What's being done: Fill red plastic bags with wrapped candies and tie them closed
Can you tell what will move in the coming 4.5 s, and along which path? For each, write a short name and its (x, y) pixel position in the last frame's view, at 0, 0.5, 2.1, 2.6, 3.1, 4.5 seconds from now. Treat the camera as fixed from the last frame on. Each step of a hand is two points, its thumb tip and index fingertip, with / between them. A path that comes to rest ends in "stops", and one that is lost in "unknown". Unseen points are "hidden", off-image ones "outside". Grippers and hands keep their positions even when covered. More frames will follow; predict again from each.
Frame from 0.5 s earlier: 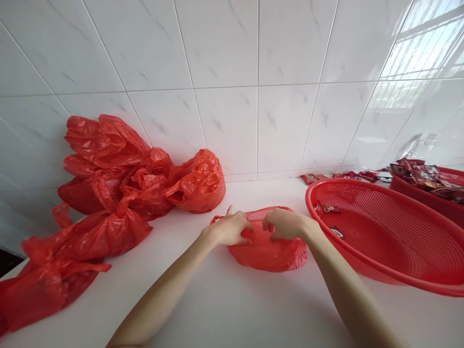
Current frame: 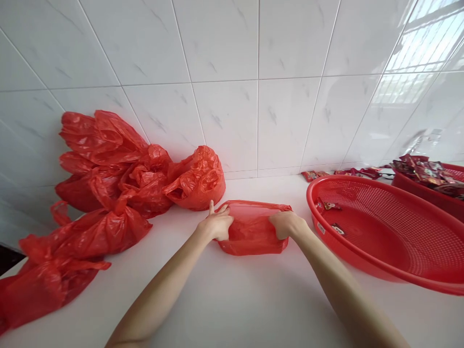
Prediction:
open red plastic bag: (252, 230) (254, 233) (254, 226) (253, 226) (244, 223) (262, 220)
left hand: (216, 239)/(227, 234) (247, 235)/(242, 240) unknown
right hand: (287, 238)/(275, 236) (271, 222)/(256, 219) (280, 229)/(270, 229) (270, 234)/(265, 223) (260, 211)/(256, 214) unknown

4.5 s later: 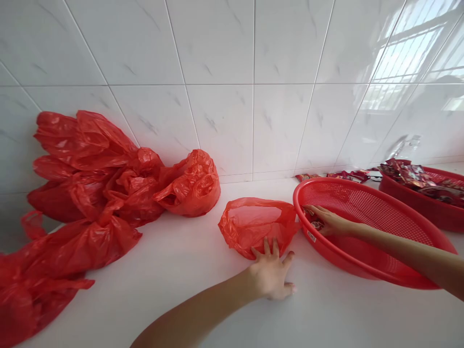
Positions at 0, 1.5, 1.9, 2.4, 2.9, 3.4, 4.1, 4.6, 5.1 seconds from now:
open red plastic bag: (258, 226) (258, 226) (258, 226) (258, 226) (254, 259) (259, 249) stops
handful of wrapped candies: hidden hidden (335, 216) (340, 207) (271, 243) (263, 249) (264, 248) (262, 247) (261, 245)
left hand: (299, 292)/(290, 252) (299, 291)/(291, 251) (299, 292)/(291, 252) (298, 291)/(291, 253) (310, 347)/(310, 303) (258, 258)/(250, 274) (260, 260)/(260, 228) (255, 243)/(260, 235) (249, 234)/(251, 233)

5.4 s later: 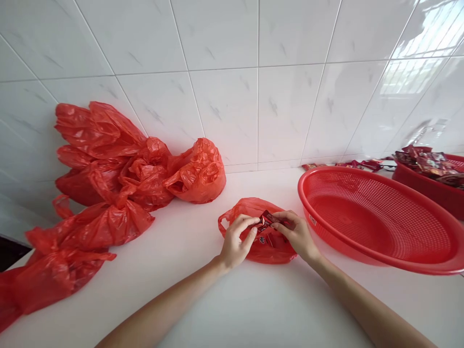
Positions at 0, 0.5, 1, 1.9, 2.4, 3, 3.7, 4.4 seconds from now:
handful of wrapped candies: (266, 227) (271, 225) (274, 230) stops
dark red candy with white label: hidden (277, 213) (284, 222) (288, 222) (288, 227) (286, 226) (284, 223) (289, 230)
left hand: (255, 227)/(260, 222) (259, 230)/(264, 223) (261, 231)/(264, 223) (267, 229)/(269, 222) (263, 227)/(263, 219) (264, 230)/(259, 216) (259, 225)/(259, 219) (252, 223)/(256, 218)
right hand: (272, 222)/(271, 217) (272, 220)/(275, 217) (268, 225)/(275, 225) (272, 223)/(272, 224) (271, 228)/(272, 229) (268, 227)/(269, 227) (271, 225)/(272, 225) (286, 206)/(277, 220)

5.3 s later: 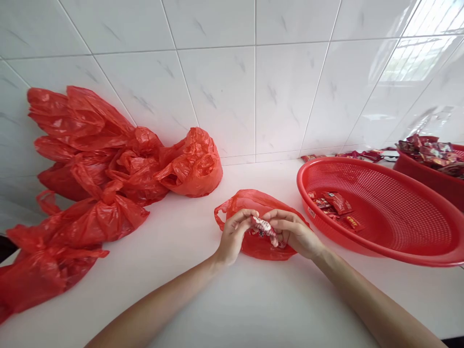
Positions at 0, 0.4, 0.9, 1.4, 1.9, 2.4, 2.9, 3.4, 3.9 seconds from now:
dark red candy with white label: (263, 226) (262, 221) (260, 221) (260, 213) (263, 221) stops
left hand: (255, 217)/(258, 217) (256, 217)/(264, 220) (256, 215)/(259, 226) (267, 227)/(269, 229) (257, 218)/(254, 232) (257, 217)/(252, 235) (257, 222)/(253, 237) (255, 219)/(254, 235) (258, 222)/(258, 237)
right hand: (269, 218)/(264, 221) (270, 219)/(271, 212) (266, 226)/(275, 237) (266, 222)/(272, 234) (269, 220)/(277, 231) (270, 219)/(274, 229) (268, 219)/(270, 230) (271, 215)/(273, 226) (269, 221)/(267, 232)

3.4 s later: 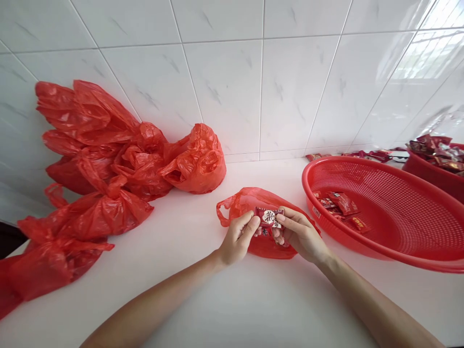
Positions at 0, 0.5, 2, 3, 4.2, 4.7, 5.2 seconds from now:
dark red candy with white label: (269, 217) (270, 219) (270, 224) hidden (259, 208) stops
right hand: (276, 214)/(277, 225) (273, 220)/(270, 231) (273, 218)/(270, 235) (276, 215)/(280, 230) (283, 226)/(289, 225) (268, 239)/(275, 240) (267, 246)/(275, 254)

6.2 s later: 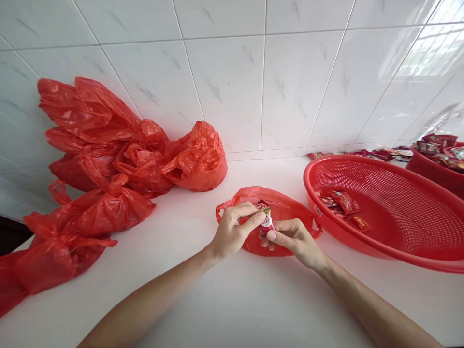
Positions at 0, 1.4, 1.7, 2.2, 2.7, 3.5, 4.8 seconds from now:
open red plastic bag: (265, 221) (265, 221) (265, 221) (265, 221) (265, 221) (265, 221) (240, 201)
handful of wrapped candies: (266, 225) (266, 225) (266, 225) (266, 225) (266, 225) (266, 225) (221, 201)
left hand: (266, 212)/(264, 230) (252, 221)/(254, 217) (254, 232)/(256, 230) (255, 228)/(265, 218) (264, 210)/(261, 219) (276, 230)/(274, 236) (212, 205)/(204, 169)
right hand: (267, 235)/(264, 247) (274, 237)/(266, 220) (277, 219)/(275, 215) (274, 214)/(273, 210) (273, 220)/(272, 209) (285, 208)/(288, 209) (289, 204)/(280, 192)

